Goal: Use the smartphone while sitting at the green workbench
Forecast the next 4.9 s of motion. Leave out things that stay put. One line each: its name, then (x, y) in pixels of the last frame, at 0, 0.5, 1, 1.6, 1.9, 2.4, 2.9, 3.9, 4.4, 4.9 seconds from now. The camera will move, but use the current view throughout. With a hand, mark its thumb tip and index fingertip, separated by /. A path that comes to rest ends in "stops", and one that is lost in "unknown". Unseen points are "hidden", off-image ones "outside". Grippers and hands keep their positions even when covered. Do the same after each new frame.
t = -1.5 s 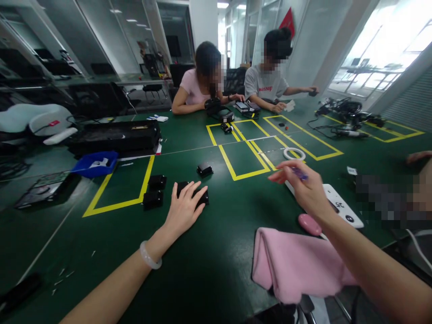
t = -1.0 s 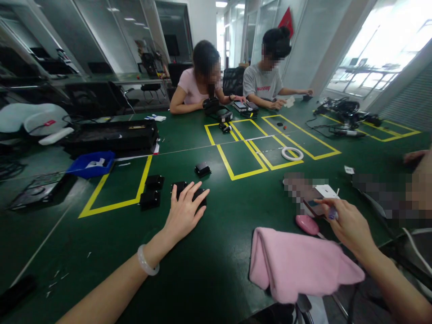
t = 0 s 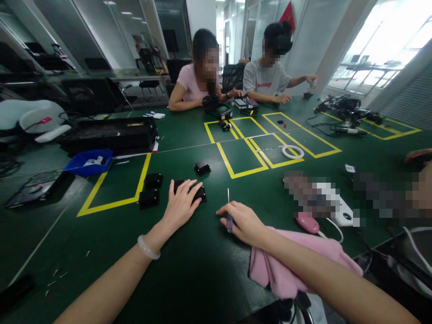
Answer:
small purple-handled screwdriver: (229, 221) (231, 218) (320, 190) (338, 198) (336, 208) (352, 207) (327, 200) (324, 197) (308, 179) (322, 186)
right hand: (222, 221)/(218, 217) (222, 219)/(218, 215) (320, 191)/(310, 187) (337, 199)/(325, 193) (335, 207)/(320, 198) (348, 205)/(333, 195) (329, 200)/(312, 190) (324, 197)/(310, 190) (308, 180)/(299, 177) (323, 187)/(309, 182)

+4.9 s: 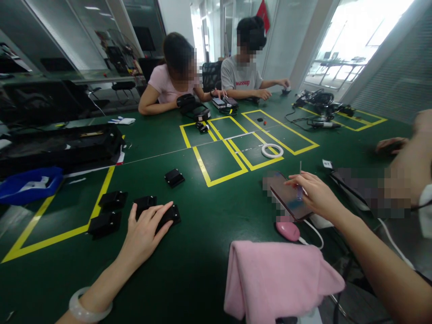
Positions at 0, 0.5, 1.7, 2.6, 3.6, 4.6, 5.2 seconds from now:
small purple-handled screwdriver: (300, 190) (318, 204) (323, 209) (315, 196) (305, 199) (245, 225) (245, 225)
left hand: (171, 222)/(170, 203) (171, 222)/(170, 203) (170, 223)/(169, 203) (170, 223)/(170, 202) (170, 222)/(170, 203) (205, 217)/(210, 196) (275, 193)/(278, 194)
right hand: (301, 190)/(287, 186) (316, 203)/(301, 196) (309, 204)/(304, 199) (308, 195)/(295, 189) (300, 198)/(287, 191) (301, 198)/(293, 186) (300, 188)/(292, 190)

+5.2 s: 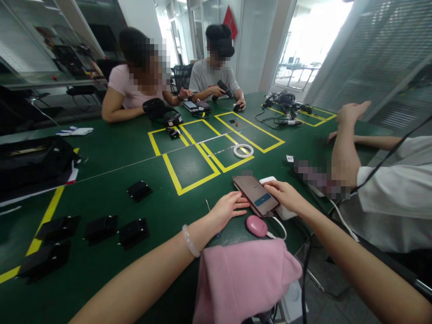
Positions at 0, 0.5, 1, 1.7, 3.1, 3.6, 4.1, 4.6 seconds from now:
smartphone: (255, 193) (254, 192) (240, 187) (202, 187) (168, 200) (171, 199) (173, 198) (175, 195)
left hand: (242, 194)/(245, 195) (244, 192)/(250, 194) (228, 188)/(233, 186) (183, 191)/(194, 179) (160, 193)/(165, 180) (164, 196)/(168, 180) (170, 208)/(171, 178) (167, 199)/(175, 182)
right hand: (265, 186)/(260, 188) (264, 186)/(257, 186) (255, 184)/(246, 180) (222, 190)/(204, 188) (181, 207)/(176, 197) (186, 203)/(177, 197) (186, 204)/(180, 195) (188, 202)/(182, 192)

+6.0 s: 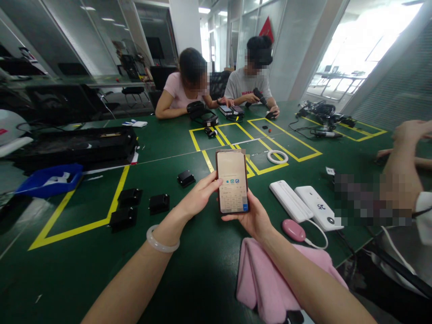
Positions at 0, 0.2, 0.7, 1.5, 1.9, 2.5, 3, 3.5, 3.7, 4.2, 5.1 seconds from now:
left hand: (225, 179)/(232, 169) (225, 180)/(232, 171) (224, 189)/(232, 175) (225, 179)/(228, 177) (221, 177)/(225, 185) (225, 181)/(229, 177) (226, 183)/(228, 177) (228, 189)/(228, 174) (223, 182)/(230, 171) (219, 177)/(227, 172) (233, 189)/(225, 170)

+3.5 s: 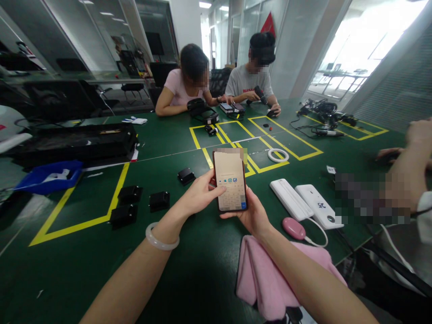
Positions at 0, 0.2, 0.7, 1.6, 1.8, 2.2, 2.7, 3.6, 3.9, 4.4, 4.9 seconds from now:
left hand: (228, 186)/(228, 172) (223, 179)/(231, 169) (220, 174)/(228, 170) (234, 187)/(225, 168) (233, 187)/(224, 168) (233, 186)/(223, 169) (233, 190)/(231, 170) (219, 169)/(225, 164) (225, 177)/(226, 165) (227, 187)/(226, 166) (226, 188)/(226, 166)

